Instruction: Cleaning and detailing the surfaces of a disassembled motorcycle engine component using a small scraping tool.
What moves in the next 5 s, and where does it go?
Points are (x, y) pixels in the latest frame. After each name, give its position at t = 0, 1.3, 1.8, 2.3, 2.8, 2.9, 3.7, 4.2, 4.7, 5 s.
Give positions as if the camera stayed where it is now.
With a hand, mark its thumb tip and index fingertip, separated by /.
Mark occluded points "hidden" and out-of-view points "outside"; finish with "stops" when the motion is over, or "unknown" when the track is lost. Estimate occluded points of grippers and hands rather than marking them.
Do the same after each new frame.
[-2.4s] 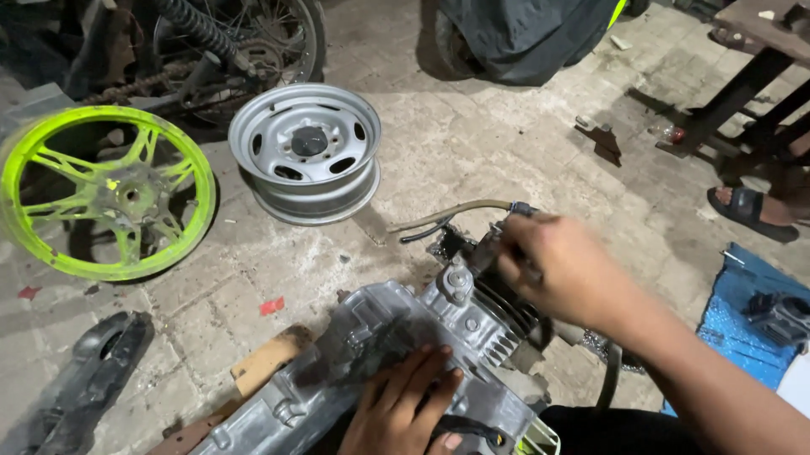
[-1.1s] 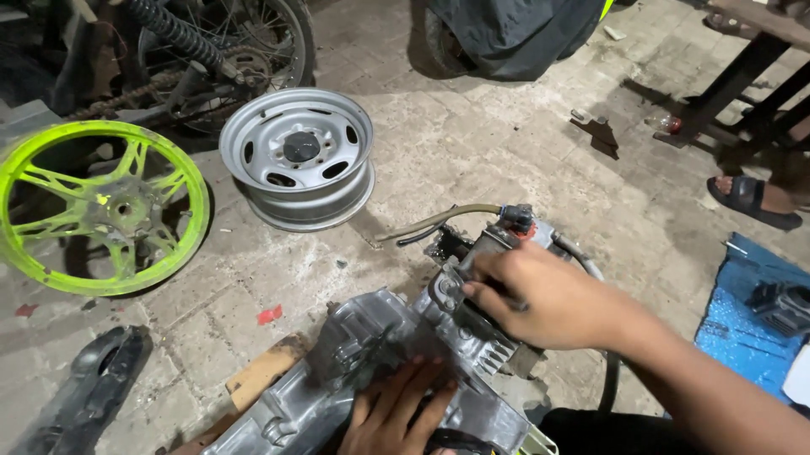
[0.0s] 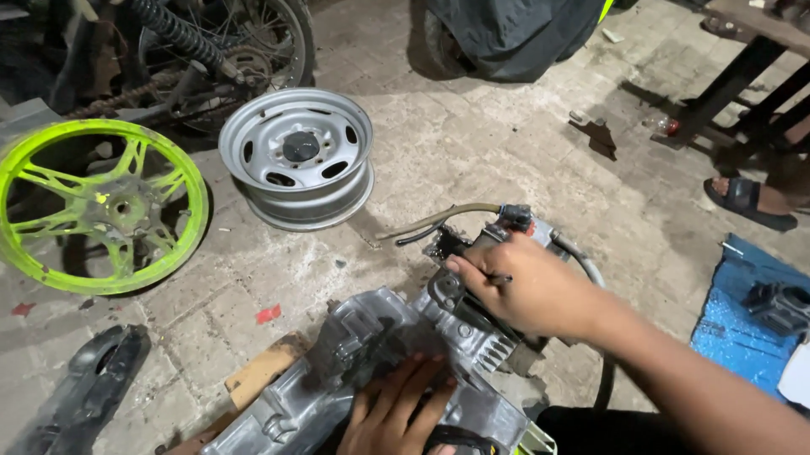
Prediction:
thin metal scraping tool: (494, 277) (628, 279) (625, 288) (551, 316) (529, 304) (529, 299) (525, 301) (539, 281) (513, 277) (521, 277)
left hand: (461, 444)/(454, 381) (442, 405)/(450, 383) (441, 384)/(446, 379) (441, 384)/(447, 378) (447, 389)/(451, 374) stops
right hand: (454, 268)/(488, 295) (591, 269)/(590, 260) (588, 274)/(587, 275) (519, 308)/(549, 321) (504, 300)/(520, 307) (508, 302)/(530, 310) (508, 301)/(514, 307) (499, 272)/(522, 289) (469, 263)/(504, 280) (482, 258)/(513, 282)

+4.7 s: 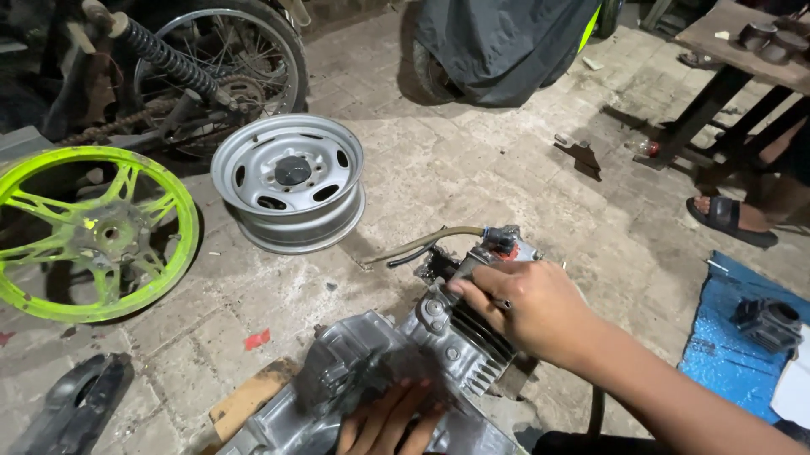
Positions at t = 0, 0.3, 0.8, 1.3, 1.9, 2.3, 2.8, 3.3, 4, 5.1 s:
thin metal scraping tool: (499, 301) (506, 300) (514, 318) (542, 344) (516, 339) (545, 330) (558, 345) (523, 369) (534, 356) (509, 338)
left hand: (438, 417)/(439, 403) (439, 416)/(439, 400) (438, 420)/(438, 402) (431, 423)/(440, 399) outside/(443, 405) outside/(443, 408) stops
right hand: (454, 287)/(490, 303) (467, 282)/(499, 306) (476, 304)/(501, 330) (492, 327)/(535, 351) (495, 328)/(514, 337) (507, 312)/(541, 337) (501, 327)/(547, 352) (477, 331)/(504, 347) (483, 321)/(515, 345) (473, 329)/(505, 346)

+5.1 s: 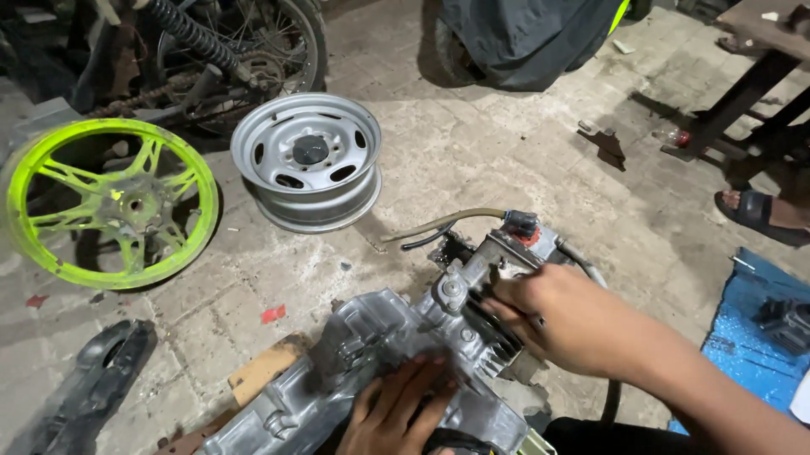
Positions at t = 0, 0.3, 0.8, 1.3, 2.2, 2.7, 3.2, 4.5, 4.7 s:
thin metal scraping tool: (526, 317) (513, 307) (526, 313) (533, 319) (631, 332) (600, 350) (504, 382) (550, 325) (545, 324)
silver motorcycle engine: (402, 360) (402, 360) (402, 360) (402, 360) (405, 353) (414, 391) (406, 424) (398, 394) (382, 379)
left hand: (460, 440)/(454, 386) (461, 442)/(456, 382) (458, 427)/(456, 383) (445, 412)/(455, 383) (450, 413)/(452, 363) (471, 432)/(479, 384) outside/(474, 388) (363, 358)/(377, 329) (345, 423)/(358, 422)
right hand: (490, 306)/(522, 324) (476, 291)/(502, 305) (501, 324)/(508, 329) (496, 309)/(520, 328) (590, 323)/(602, 338) (583, 348)/(587, 333) (518, 381)/(511, 369) (546, 353)/(570, 367) (543, 354)/(571, 363)

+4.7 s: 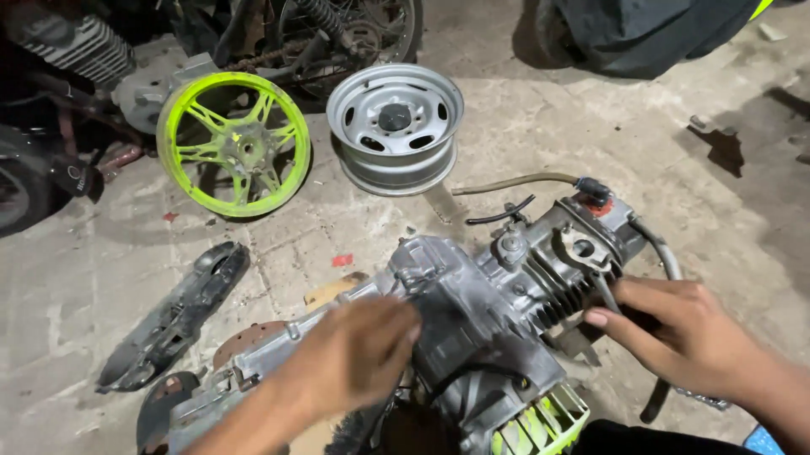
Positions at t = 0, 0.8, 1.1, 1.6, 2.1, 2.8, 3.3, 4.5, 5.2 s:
thin metal scraping tool: (605, 293) (596, 308) (614, 319) (626, 321) (632, 329) (584, 357) hidden hidden hidden
silver motorcycle engine: (440, 310) (439, 337) (446, 352) (444, 351) (449, 355) (447, 358) (440, 347) stops
left hand: (407, 328)/(418, 331) (363, 454)/(370, 423) outside/(356, 424) (407, 399)/(369, 362) (407, 407)/(370, 374) (340, 417)/(336, 414) (360, 416)/(360, 374) (355, 400)/(355, 365) (348, 389)/(347, 357)
right hand: (597, 319)/(626, 334) (594, 333)/(637, 345) (619, 347)/(662, 357) (625, 351)/(667, 364) (634, 358)/(676, 375) (586, 390)/(573, 385) (509, 423)/(516, 372) (501, 418)/(515, 370) (501, 422)/(511, 373)

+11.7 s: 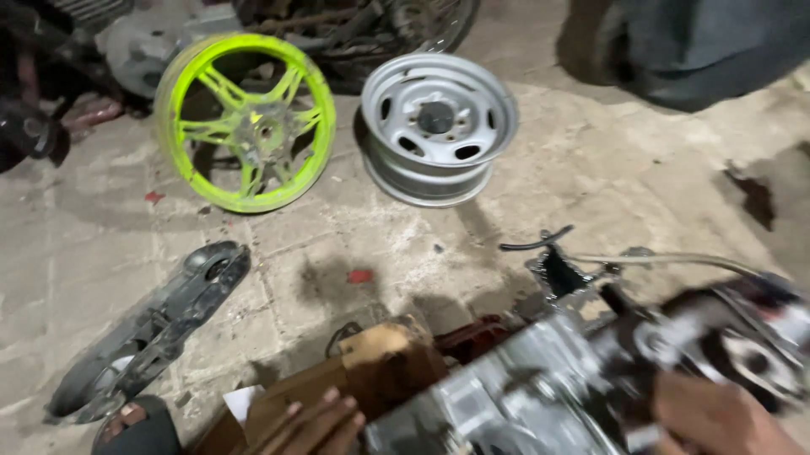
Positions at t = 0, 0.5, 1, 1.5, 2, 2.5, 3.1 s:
silver motorcycle engine: (544, 398) (529, 414) (513, 385) stops
left hand: (350, 450)/(361, 424) outside outside/(580, 444) outside/(572, 436) outside/(575, 438) stops

